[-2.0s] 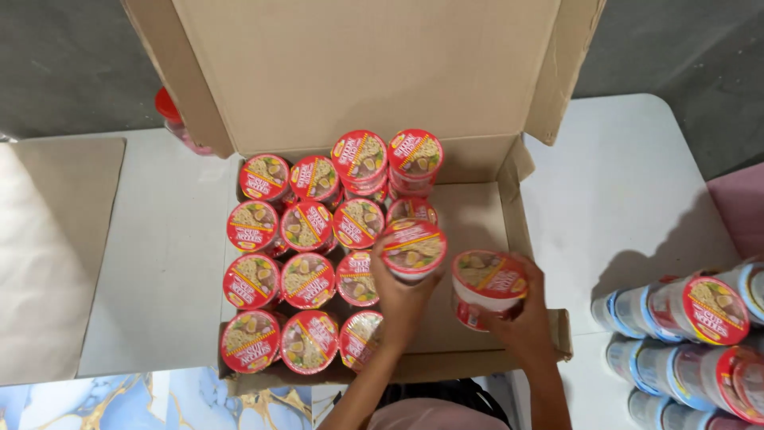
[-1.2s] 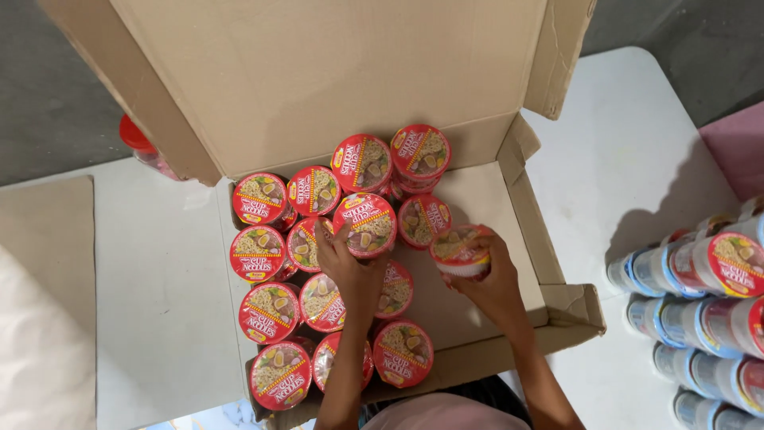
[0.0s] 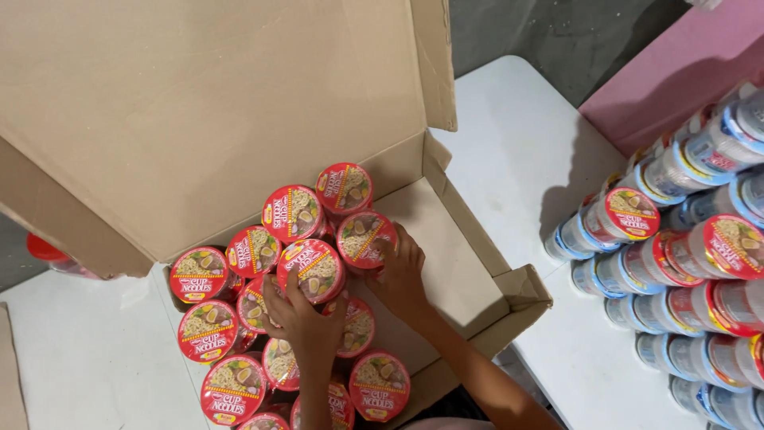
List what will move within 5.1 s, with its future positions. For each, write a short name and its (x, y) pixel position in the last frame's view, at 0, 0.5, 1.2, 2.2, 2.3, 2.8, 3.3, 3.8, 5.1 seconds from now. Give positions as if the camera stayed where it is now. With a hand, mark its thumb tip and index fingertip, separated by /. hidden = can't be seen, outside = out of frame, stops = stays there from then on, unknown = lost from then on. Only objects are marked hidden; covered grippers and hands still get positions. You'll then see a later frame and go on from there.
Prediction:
red Cup Noodles cup: hidden hidden outside outside outside outside outside (500, 322) (379, 286)
red Cup Noodles cup: hidden hidden outside outside outside outside outside (630, 315) (425, 316)
left hand: (345, 293)/(293, 269) (447, 301)/(431, 263) (747, 352)/outside outside outside outside outside (518, 346)/(476, 292) (387, 300)/(383, 287)
right hand: (363, 272)/(376, 240) (461, 305)/(468, 269) outside outside outside outside outside (605, 342)/(643, 316) (446, 331)/(426, 303)

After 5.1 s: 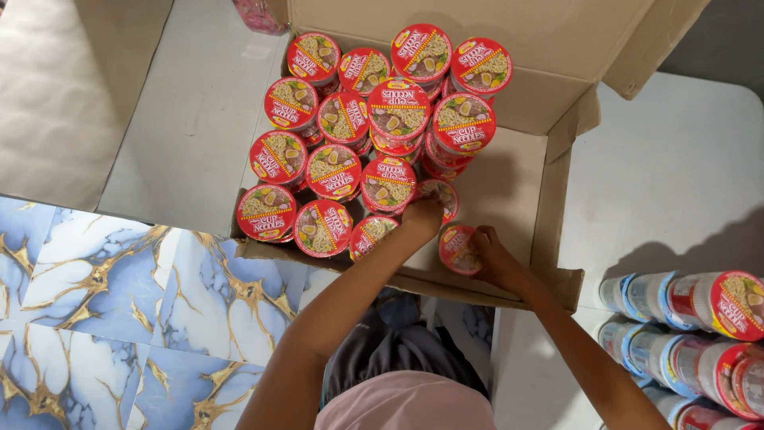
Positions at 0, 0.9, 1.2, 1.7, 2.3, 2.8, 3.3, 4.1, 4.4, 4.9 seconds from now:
red Cup Noodles cup: (437, 201) (442, 199) (446, 200) (445, 206) (459, 216) stops
red Cup Noodles cup: (461, 248) (432, 265) (437, 266) (447, 268) (460, 272) stops
red Cup Noodles cup: outside outside outside outside outside outside outside outside (607, 308) (397, 225)
red Cup Noodles cup: hidden hidden hidden hidden outside outside outside outside (731, 416) (471, 262)
left hand: (435, 216)/(439, 204) (441, 226)/(441, 222) (450, 245)/(452, 207) (447, 242)/(446, 215) (636, 387)/(679, 390) outside outside outside (640, 377)/(614, 269) (420, 260)/(364, 200)
right hand: (468, 274)/(469, 239) (442, 270)/(439, 257) (444, 274)/(437, 256) (446, 281)/(456, 267) outside/(692, 424) outside outside outside outside (459, 298)/(496, 268)

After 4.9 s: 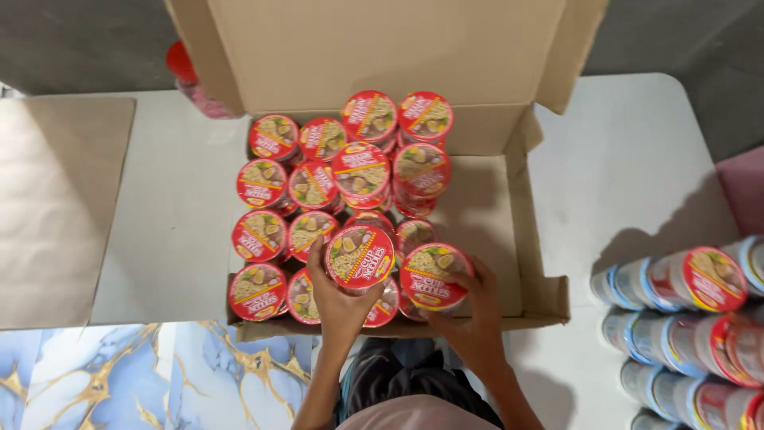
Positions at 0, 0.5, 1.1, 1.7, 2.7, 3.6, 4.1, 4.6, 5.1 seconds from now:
red Cup Noodles cup: (361, 256) (307, 238) (308, 229) (305, 229) hidden hidden (305, 225) stops
red Cup Noodles cup: (436, 276) (375, 245) (376, 233) (368, 230) (370, 222) stops
red Cup Noodles cup: (743, 349) (743, 349) (743, 349) (743, 349) (743, 349) outside outside (583, 285) (381, 306)
red Cup Noodles cup: outside outside outside outside outside outside outside (740, 369) (486, 313)
left hand: (384, 282)/(322, 238) (327, 247)/(269, 223) (330, 249)/(304, 218) (329, 255)/(306, 218) (598, 275)/(612, 264) outside outside (603, 332)/(577, 258) (414, 333)/(343, 297)
right hand: (426, 310)/(451, 274) (365, 277)/(384, 246) (368, 265)/(384, 234) (363, 265)/(383, 229) (720, 374)/(731, 377) outside outside (692, 396)/outside (478, 350)/(504, 300)

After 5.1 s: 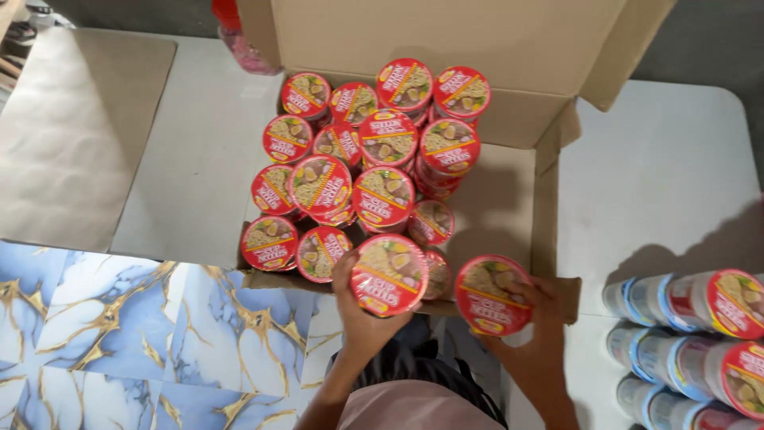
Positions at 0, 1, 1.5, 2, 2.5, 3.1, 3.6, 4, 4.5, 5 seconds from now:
red Cup Noodles cup: (389, 275) (320, 249) (316, 248) stops
red Cup Noodles cup: (494, 295) (387, 264) (389, 264) (387, 258) (380, 256) stops
red Cup Noodles cup: outside outside outside outside outside outside outside outside outside (728, 396)
left hand: (419, 305)/(355, 257) (353, 279)/(317, 231) (368, 260)/(377, 228) (378, 254)/(378, 230) (469, 247)/(476, 218) (745, 420)/outside outside outside outside outside/(720, 356)
right hand: (479, 331)/(514, 286) (380, 295)/(404, 256) (377, 299)/(401, 264) (374, 296)/(395, 258) (516, 326)/(536, 305) outside outside outside outside outside

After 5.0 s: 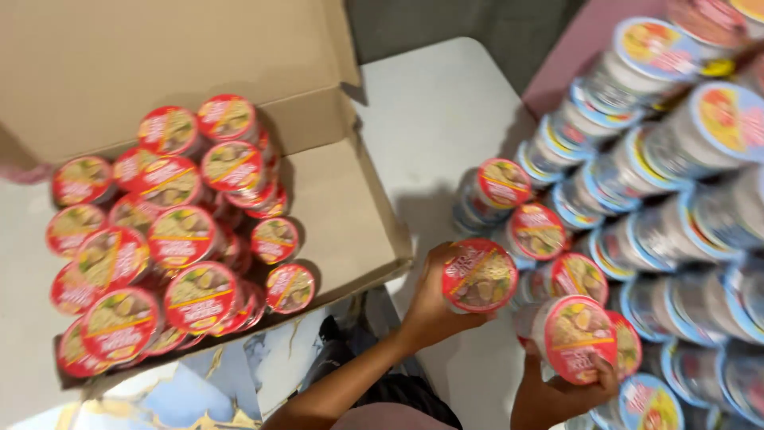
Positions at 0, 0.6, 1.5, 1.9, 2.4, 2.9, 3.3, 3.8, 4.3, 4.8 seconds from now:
red Cup Noodles cup: (479, 275) (279, 279) (288, 266) (279, 253) (314, 223) (344, 204) (326, 172) (322, 155) stops
red Cup Noodles cup: (579, 339) (326, 235) (285, 170) (288, 169) (279, 167) (279, 167) (284, 164) (283, 166) (278, 164) (275, 164)
left hand: (494, 319)/(460, 248) (310, 296)/(264, 263) (312, 280)/(278, 254) (312, 272)/(266, 240) (333, 239)/(301, 209) (328, 209)/(310, 164) (315, 205)/(303, 171) stops
right hand: (529, 340)/(591, 359) (329, 261)/(349, 225) (282, 194)/(299, 165) (285, 195)/(302, 167) (339, 223)/(348, 199) (337, 227)/(346, 207) (329, 196)/(333, 170) (313, 178)/(330, 155) (315, 177)/(331, 158) (320, 182)/(330, 156)

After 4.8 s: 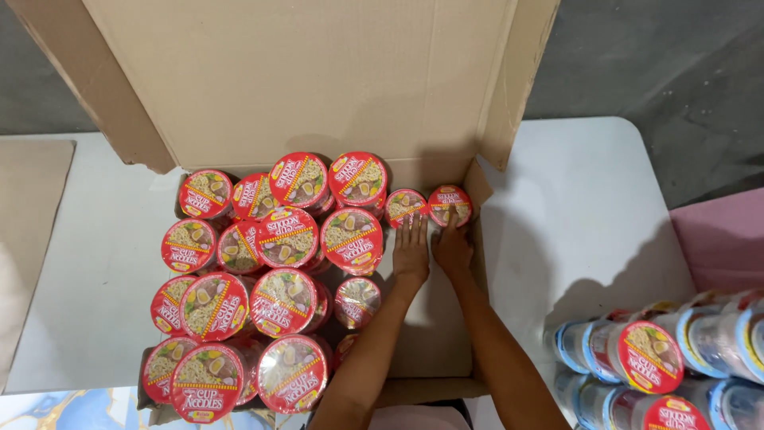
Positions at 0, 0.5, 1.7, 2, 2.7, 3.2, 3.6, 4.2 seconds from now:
red Cup Noodles cup: (352, 238) (352, 238) (375, 255) (448, 224) (407, 214) stops
red Cup Noodles cup: (406, 209) (386, 231) (386, 231) (386, 231) (386, 231) hidden hidden hidden
left hand: (421, 256)/(422, 217) (431, 280)/(421, 241) (357, 281)/(361, 252) (419, 271)/(429, 231) (401, 262)/(396, 241) (399, 245)/(373, 224) (409, 248)/(381, 221) (411, 242)/(384, 216)
right hand: (437, 231)/(457, 206) (432, 256)/(448, 228) (372, 278)/(387, 246) (435, 244)/(459, 219) (397, 235)/(409, 205) stops

